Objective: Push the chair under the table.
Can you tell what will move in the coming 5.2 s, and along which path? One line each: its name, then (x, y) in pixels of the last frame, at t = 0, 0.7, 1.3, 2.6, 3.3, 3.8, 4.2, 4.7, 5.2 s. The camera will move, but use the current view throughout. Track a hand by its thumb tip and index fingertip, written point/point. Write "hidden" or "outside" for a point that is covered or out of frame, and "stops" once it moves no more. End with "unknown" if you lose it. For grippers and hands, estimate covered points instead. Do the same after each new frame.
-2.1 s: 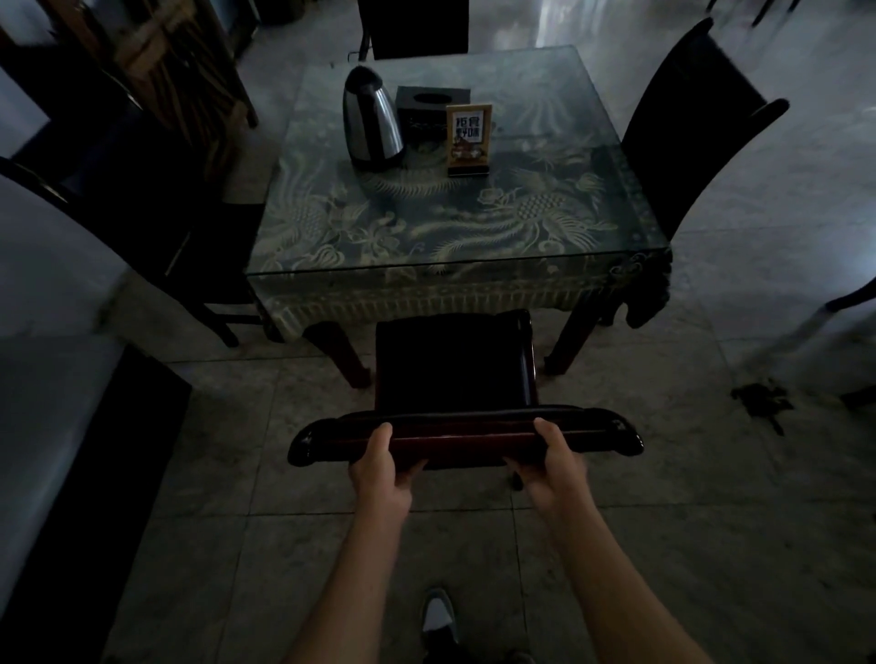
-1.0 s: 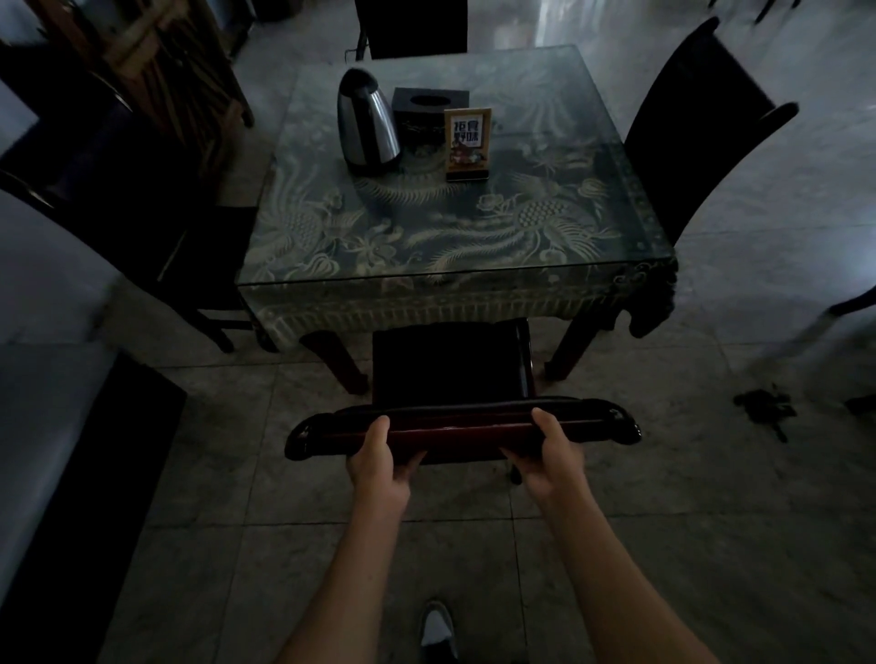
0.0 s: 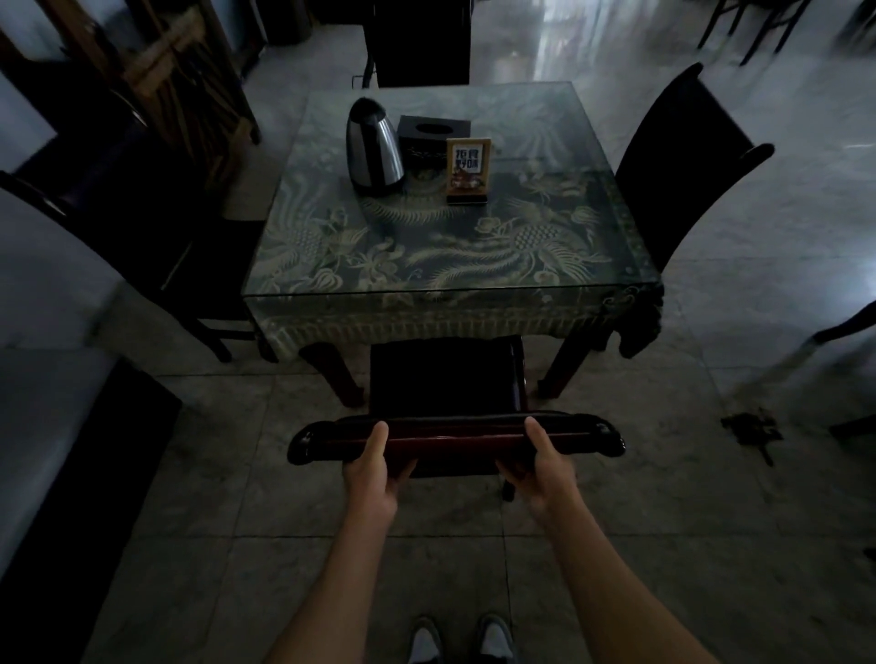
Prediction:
dark wooden chair: (452, 418) (104, 164) stops
left hand: (391, 425)/(385, 432) (428, 446)/(404, 412) (435, 431)/(394, 365) outside outside outside outside outside outside
right hand: (523, 424)/(524, 429) (527, 451)/(539, 403) (519, 423)/(544, 348) (6, 382)/(8, 316) outside/(1, 177) outside outside outside outside

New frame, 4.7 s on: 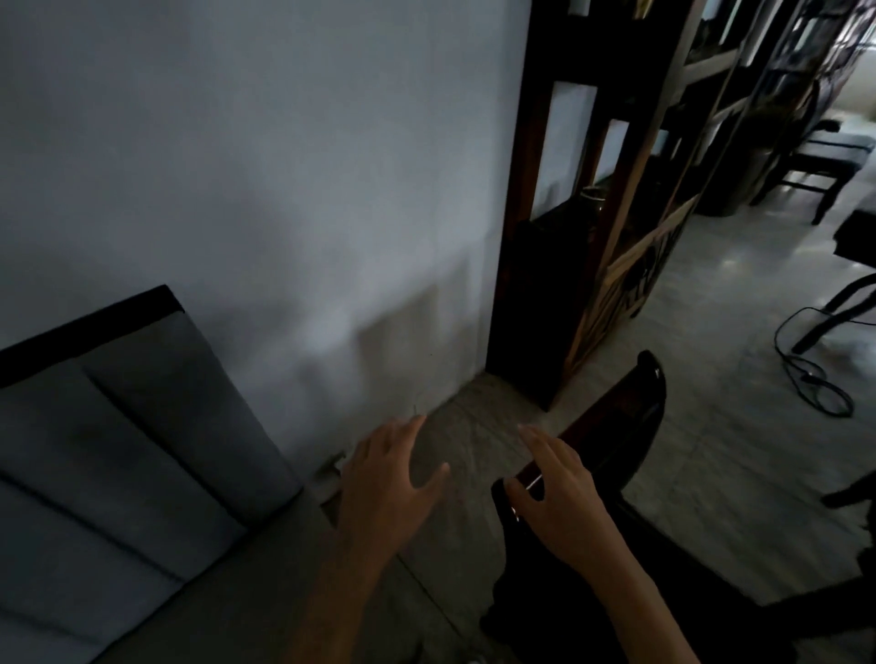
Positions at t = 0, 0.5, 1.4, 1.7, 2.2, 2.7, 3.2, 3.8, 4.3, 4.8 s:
left hand: (445, 461)/(419, 411) (466, 372)/(439, 340) (500, 268)/(503, 243) (558, 269)/(568, 247) (668, 300)/(695, 279) (734, 384)/(785, 389) (690, 386)/(751, 394) (644, 381)/(665, 365) (637, 408)/(636, 419) (635, 410)/(635, 417)
right hand: (505, 478)/(518, 421) (512, 395)/(520, 351) (521, 298)/(549, 281) (573, 307)/(611, 294) (671, 341)/(721, 345) (716, 431)/(773, 471) (649, 434)/(686, 478) (526, 505)/(480, 542) (565, 477)/(558, 500) (561, 474)/(554, 492)

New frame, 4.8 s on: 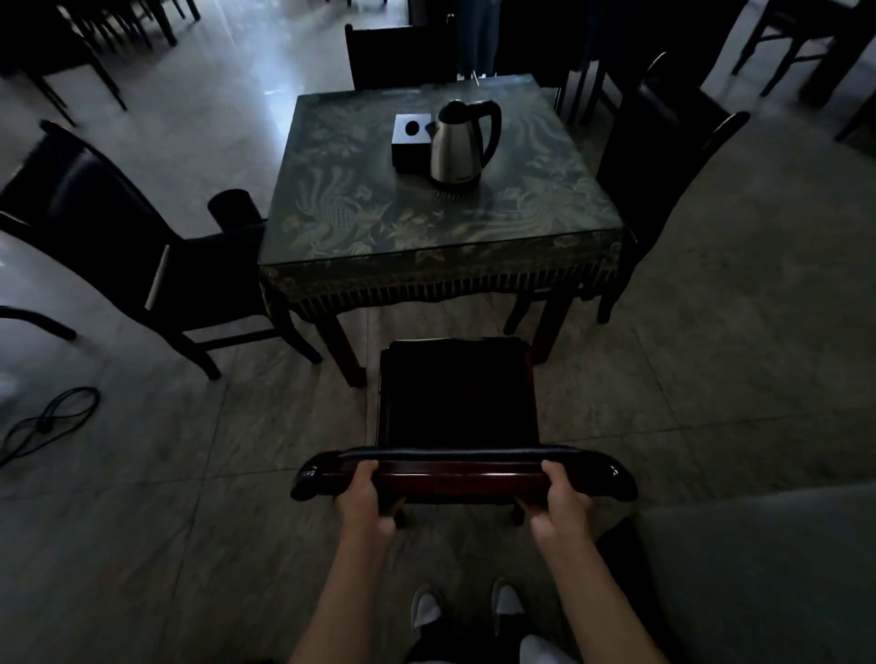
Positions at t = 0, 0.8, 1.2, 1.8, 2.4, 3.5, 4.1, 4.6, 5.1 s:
dark wooden chair: (460, 438) (475, 443) (474, 439) (474, 423) (471, 387) (461, 343) (458, 331) (456, 327) (454, 348)
left hand: (381, 461)/(377, 463) (400, 475)/(392, 475) (396, 473)/(395, 471) (404, 456)/(403, 453) (401, 408)/(400, 410) (395, 349)/(391, 356) (393, 329)/(388, 336) (392, 316)/(389, 330) (405, 346)/(401, 352)
right hand: (536, 464)/(541, 464) (560, 467)/(565, 465) (557, 467)/(559, 463) (560, 443)/(562, 439) (549, 394)/(553, 387) (526, 333)/(533, 330) (519, 315)/(525, 318) (521, 307)/(522, 312) (509, 344)/(512, 340)

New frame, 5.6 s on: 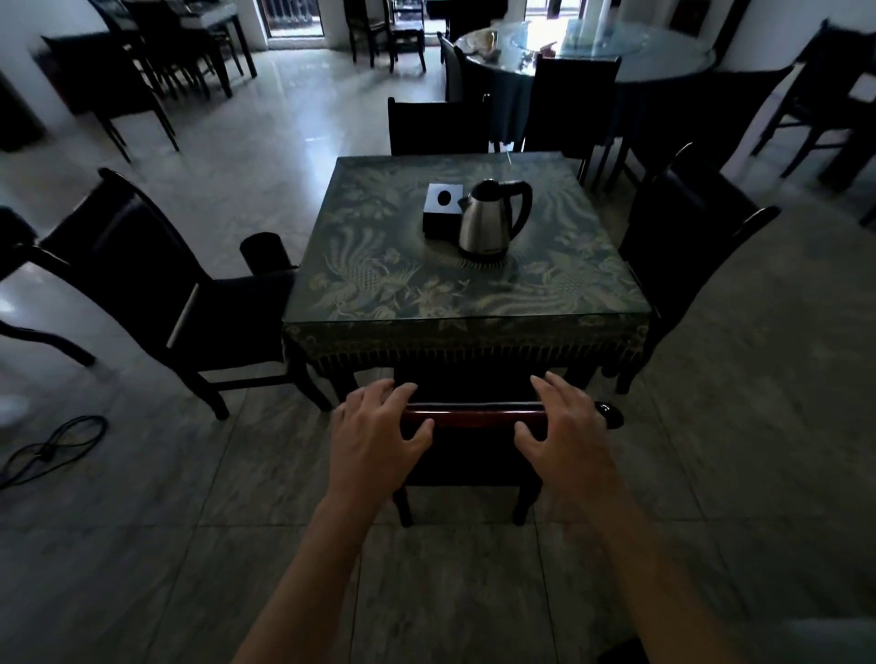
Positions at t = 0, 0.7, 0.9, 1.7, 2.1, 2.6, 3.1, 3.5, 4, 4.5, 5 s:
left hand: (429, 420)/(410, 383) (208, 441)/(188, 412) (126, 445)/(104, 421) outside outside outside outside outside outside (51, 123)/(60, 107) (98, 132)/(116, 117)
right hand: (515, 426)/(535, 380) (290, 415)/(300, 366) (219, 411)/(225, 362) (24, 335)/(14, 302) outside outside outside outside outside/(11, 141) (64, 135)/(90, 130) (99, 148)/(122, 144)

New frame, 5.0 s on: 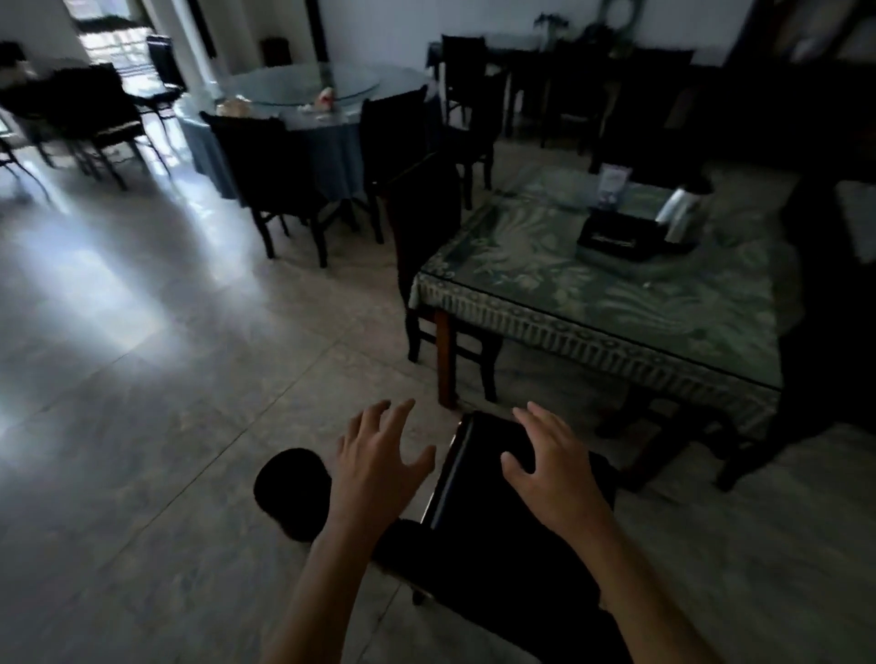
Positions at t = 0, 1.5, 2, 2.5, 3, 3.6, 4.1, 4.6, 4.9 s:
dark wooden chair: (500, 548) (511, 544) (512, 544) (502, 541) (495, 534) (502, 519) (511, 495) (522, 464) (528, 450)
left hand: (433, 445)/(408, 394) (384, 535)/(346, 525) (442, 566)/(442, 564) (417, 543)/(414, 541) (406, 528)/(402, 523) (422, 508)/(417, 503) (442, 468)/(435, 465) (464, 426)/(460, 425) (475, 406)/(468, 408)
right hand: (502, 451)/(517, 407) outside (591, 637)/(589, 626) (557, 630)/(563, 623) (539, 621)/(545, 615) (555, 588)/(558, 586) (568, 536)/(572, 538) (580, 480)/(582, 484) (587, 457)/(591, 461)

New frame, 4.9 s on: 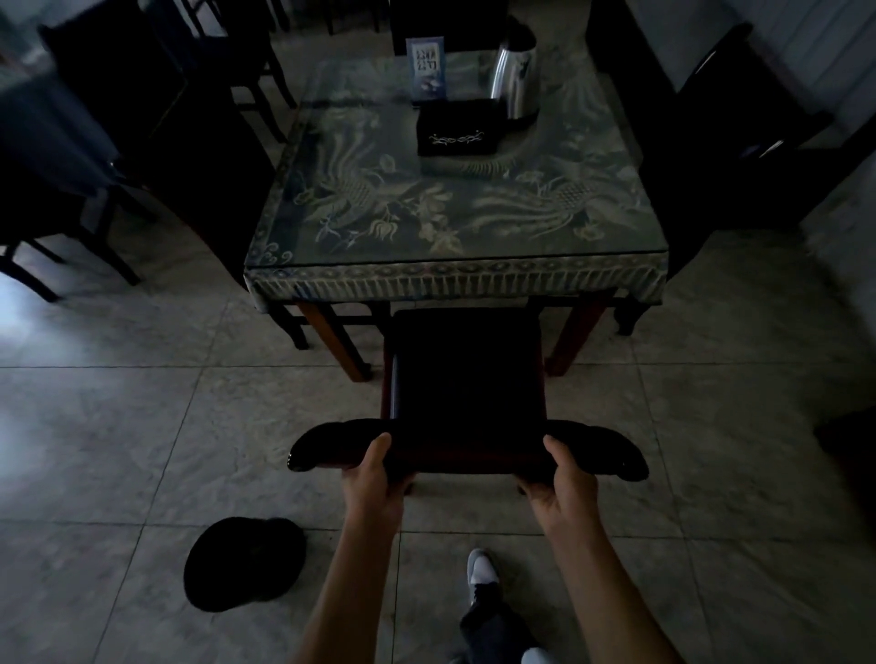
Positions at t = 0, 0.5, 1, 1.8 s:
dark wooden chair: (465, 409) (470, 386) (464, 375) (466, 363)
left hand: (392, 440)/(385, 438) (397, 412)/(392, 411) (397, 396)/(393, 399) (406, 383)/(405, 381)
right hand: (538, 439)/(541, 433) (537, 408)/(539, 403) (536, 391)/(541, 387) (544, 377)/(546, 375)

